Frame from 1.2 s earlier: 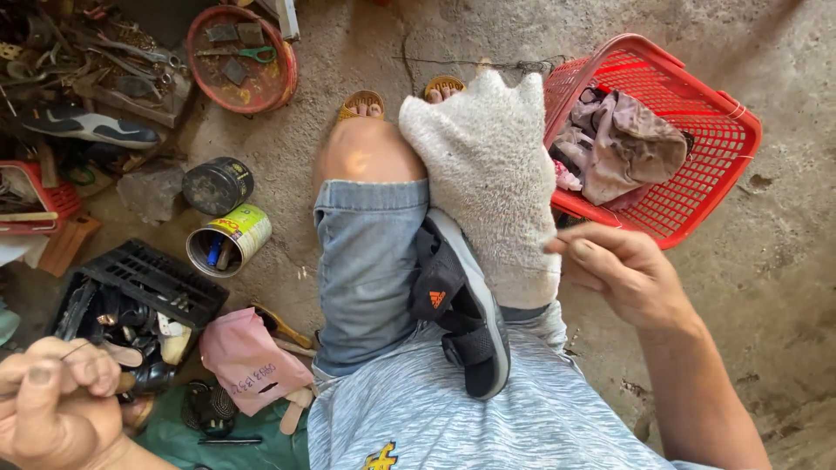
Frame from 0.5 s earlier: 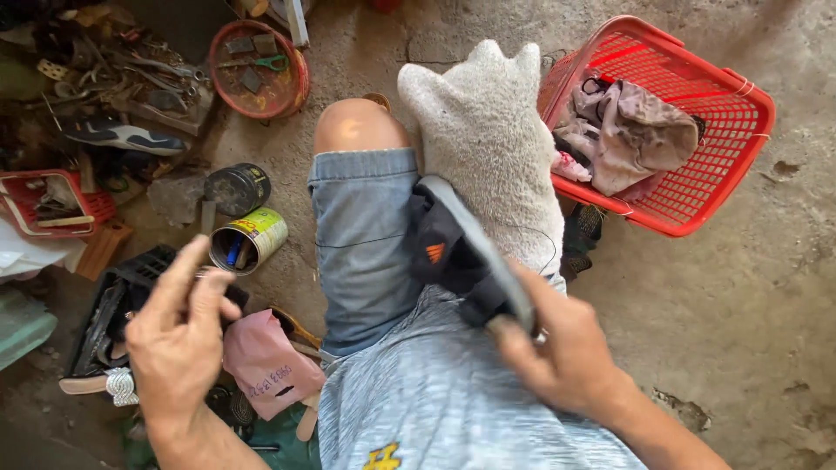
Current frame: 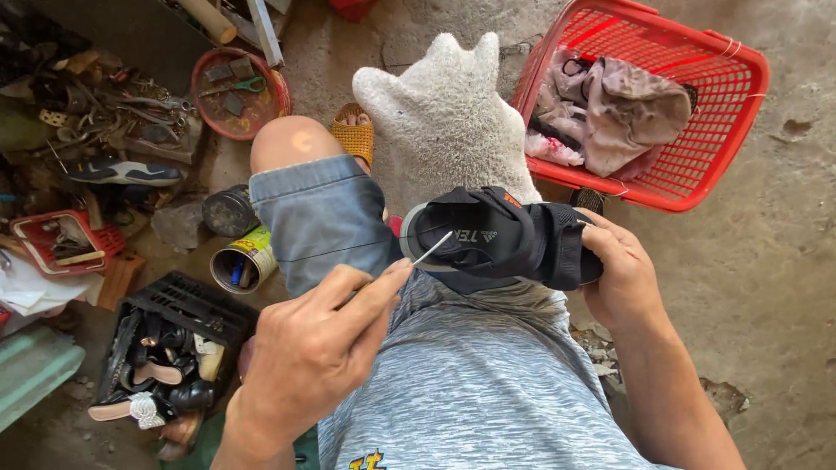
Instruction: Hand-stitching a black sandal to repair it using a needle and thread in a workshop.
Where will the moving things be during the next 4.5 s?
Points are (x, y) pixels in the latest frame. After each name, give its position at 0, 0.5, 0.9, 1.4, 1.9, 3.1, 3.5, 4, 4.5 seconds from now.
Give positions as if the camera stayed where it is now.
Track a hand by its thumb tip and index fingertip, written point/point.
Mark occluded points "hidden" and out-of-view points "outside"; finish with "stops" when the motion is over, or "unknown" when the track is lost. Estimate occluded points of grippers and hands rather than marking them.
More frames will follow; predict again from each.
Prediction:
black sandal with orange logo: (503, 243) (502, 250) (499, 252) (500, 254) (401, 276) (387, 293) (394, 283) (389, 283) (397, 289)
stitching awl with wooden handle: (411, 265) (439, 222) (431, 240) (412, 255) hidden hidden hidden hidden hidden
left hand: (387, 300)/(404, 265) (424, 248)/(448, 210) (425, 270)/(446, 231) (420, 273)/(446, 236) (353, 274)/(368, 257) (333, 286)/(349, 288) (348, 273)/(353, 280) (354, 261)/(374, 258) (346, 272)/(341, 284)
right hand: (575, 234)/(549, 222) (572, 215)/(546, 211) (575, 222)/(548, 212) (570, 235)/(549, 214) (436, 334)/(435, 264) (410, 364)/(406, 287) (415, 346)/(413, 270) (420, 337)/(415, 270) (453, 365)/(443, 286)

